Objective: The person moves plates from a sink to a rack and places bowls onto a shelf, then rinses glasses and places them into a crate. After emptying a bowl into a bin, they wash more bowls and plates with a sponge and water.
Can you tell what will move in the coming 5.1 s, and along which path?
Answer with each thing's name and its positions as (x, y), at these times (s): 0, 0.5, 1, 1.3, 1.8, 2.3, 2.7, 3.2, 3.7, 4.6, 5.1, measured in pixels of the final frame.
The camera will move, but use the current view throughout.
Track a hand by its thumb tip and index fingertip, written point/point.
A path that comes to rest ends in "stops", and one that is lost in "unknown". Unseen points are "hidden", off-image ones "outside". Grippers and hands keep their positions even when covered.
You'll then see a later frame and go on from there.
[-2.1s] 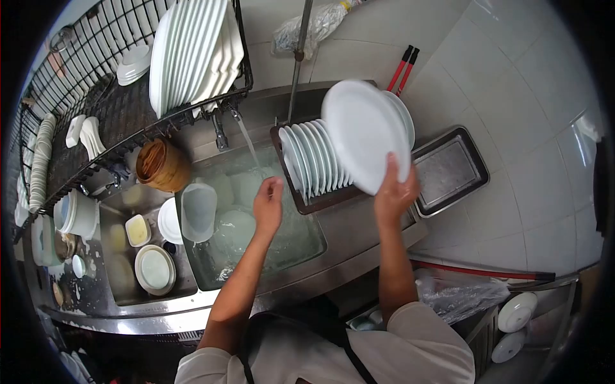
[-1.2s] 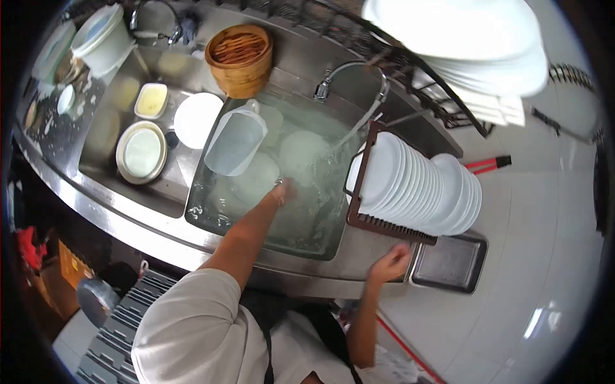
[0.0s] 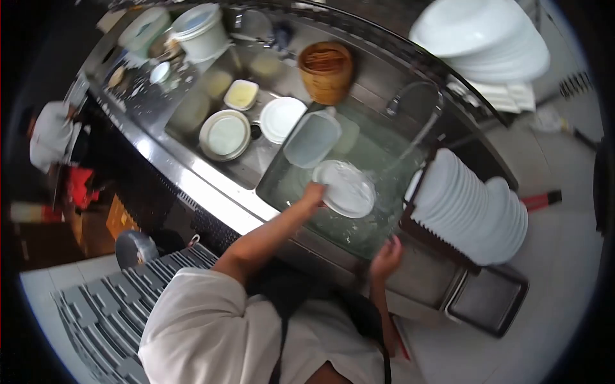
white oval plate: (344, 188) (411, 207) (514, 222) (504, 198) (487, 200) stops
small white bowl: (328, 180) (328, 180) (328, 180) (328, 180) (328, 180) (330, 186) (329, 190) (342, 184) (338, 159) (408, 256) outside
large white shallow bowl: hidden hidden hidden hidden hidden hidden hidden (363, 186) (358, 167) (420, 265) outside
left hand: (328, 186)/(327, 185) (317, 181)/(318, 183) (298, 203)/(298, 199) (296, 209)/(296, 205) (305, 193)/(298, 190) (315, 178)/(311, 176) (308, 181)/(305, 178) (335, 175)/(338, 181) (353, 159)/(369, 159) (412, 233)/(408, 211) outside
right hand: (385, 242)/(393, 237) (429, 224)/(435, 216) (517, 249)/(528, 243) (506, 219)/(518, 210) (438, 246)/(448, 241) (352, 225)/(355, 221) (347, 195)/(345, 197) (356, 200)/(375, 195) (345, 183)/(358, 173) (404, 310)/(432, 317) outside

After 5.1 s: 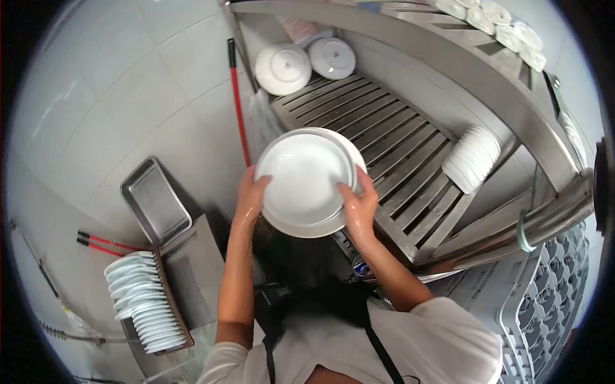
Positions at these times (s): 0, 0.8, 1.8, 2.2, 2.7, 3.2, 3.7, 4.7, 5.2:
small white bowl: (303, 179) (387, 125) hidden hidden hidden (334, 63) (334, 63) hidden hidden
small white bowl: hidden hidden (388, 145) (388, 145) (388, 145) (389, 134) (387, 97) (346, 79) (351, 64)
large white shallow bowl: (313, 186) (381, 147) stops
left hand: (268, 177)/(265, 167) (370, 151)/(380, 140) (341, 42)/(344, 44) (342, 47)/(339, 46) (368, 146)/(383, 133) (380, 146)/(372, 138) (357, 50)/(363, 49) (347, 52)/(340, 45) (358, 174)/(374, 157)
right hand: (340, 185)/(352, 168) (408, 174)/(424, 175) (403, 170)/(416, 170) (402, 170)/(417, 169) (402, 173)/(418, 170) (404, 174)/(419, 171) (402, 174)/(416, 171) (402, 173)/(419, 175) (407, 177)/(417, 175)

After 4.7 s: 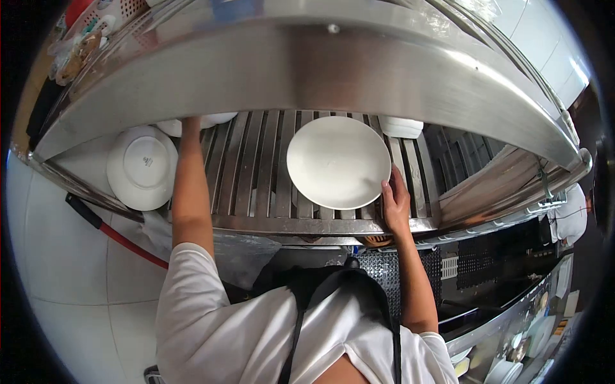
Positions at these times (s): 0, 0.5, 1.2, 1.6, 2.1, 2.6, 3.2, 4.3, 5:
small white bowl: (213, 118) (209, 99) stops
large white shallow bowl: (338, 162) (338, 162) (353, 141) (223, 127) (151, 168) (154, 169) (152, 168) (152, 168) hidden
large white shallow bowl: hidden hidden (342, 164) (342, 164) (342, 164) (342, 164) (332, 161) (123, 253) (167, 167)
left hand: (196, 88)/(181, 84) (353, 221)/(354, 193) (357, 171)/(348, 165) (188, 145)/(189, 142) (124, 176)/(126, 174) (126, 177)/(111, 180) (338, 214)/(337, 194) (127, 288)/(117, 281) (152, 174)/(137, 167)
right hand: (386, 182)/(393, 167) (391, 181)/(389, 168) (407, 177)/(395, 167) (398, 179)/(393, 169) (394, 177)/(389, 168) (385, 180)/(390, 169) (364, 181)/(364, 170) (360, 185)/(354, 178) (368, 185)/(361, 179)

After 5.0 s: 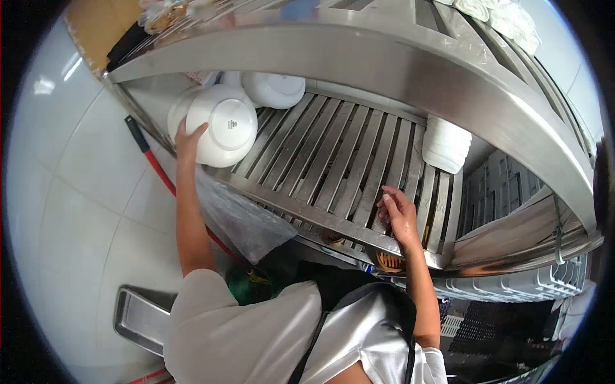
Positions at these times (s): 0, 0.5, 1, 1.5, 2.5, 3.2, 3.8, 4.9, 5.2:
left hand: (205, 124)/(195, 116) (223, 108)/(211, 97) (437, 286)/(436, 274) (503, 349)/(497, 348) outside outside outside (470, 330)/(469, 329) (466, 321)/(465, 321)
right hand: (386, 197)/(383, 190) (409, 256)/(402, 248) (456, 333)/(456, 328) outside outside outside outside stops

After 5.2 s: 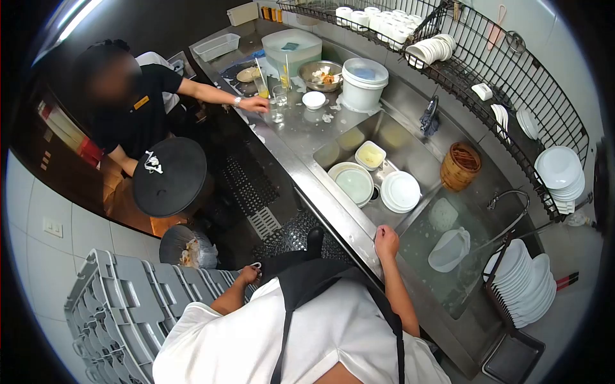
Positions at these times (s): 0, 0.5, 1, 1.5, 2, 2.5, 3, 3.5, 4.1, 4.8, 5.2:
small tan dish: (249, 74) (249, 74) (249, 74) (249, 74) (220, 80) (293, 129) (435, 240) (450, 253) (469, 269) outside outside
left hand: (259, 271)/(260, 270) (252, 250)/(252, 250) (254, 165)/(254, 164) (244, 79)/(247, 85) (224, 90)/(218, 88) (286, 137)/(286, 133) (428, 234)/(426, 230) (417, 242)/(417, 245) (457, 256)/(454, 257) (454, 361)/(468, 361) (456, 362)/(467, 365)
right hand: (380, 228)/(380, 229) (382, 229)/(382, 230) (378, 227)/(379, 229) (371, 222)/(377, 225) (380, 210)/(383, 214) (437, 252)/(436, 256) (437, 249)/(436, 249) (418, 244)/(421, 242) (469, 287)/(478, 287) outside outside

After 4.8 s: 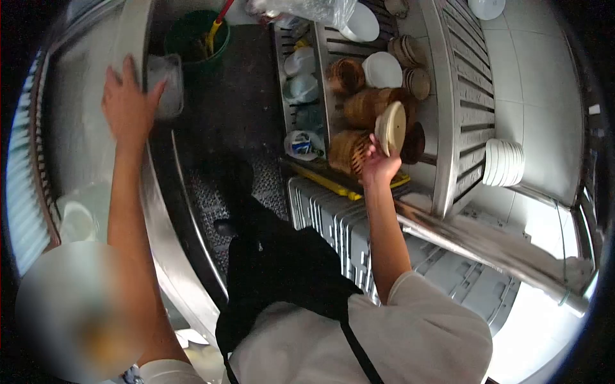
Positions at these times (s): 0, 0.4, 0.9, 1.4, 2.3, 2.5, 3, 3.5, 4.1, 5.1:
small tan dish: (391, 129) (397, 107) (427, 62) (423, 90) (425, 73) hidden hidden hidden hidden hidden
left hand: (150, 79)/(127, 56) (147, 72)/(133, 43) (149, 71)/(133, 44) (152, 69)/(136, 47) (153, 71)/(136, 50) (152, 89)/(137, 76) (237, 367)/(229, 366) (296, 381)/(295, 380) outside outside
right hand: (392, 144)/(383, 133) (403, 117)/(396, 113) (420, 78)/(426, 71) (420, 94)/(424, 104) (238, 138)/(239, 137) (246, 176)/(242, 169) (288, 214)/(296, 216) (249, 297)/(253, 290) outside outside

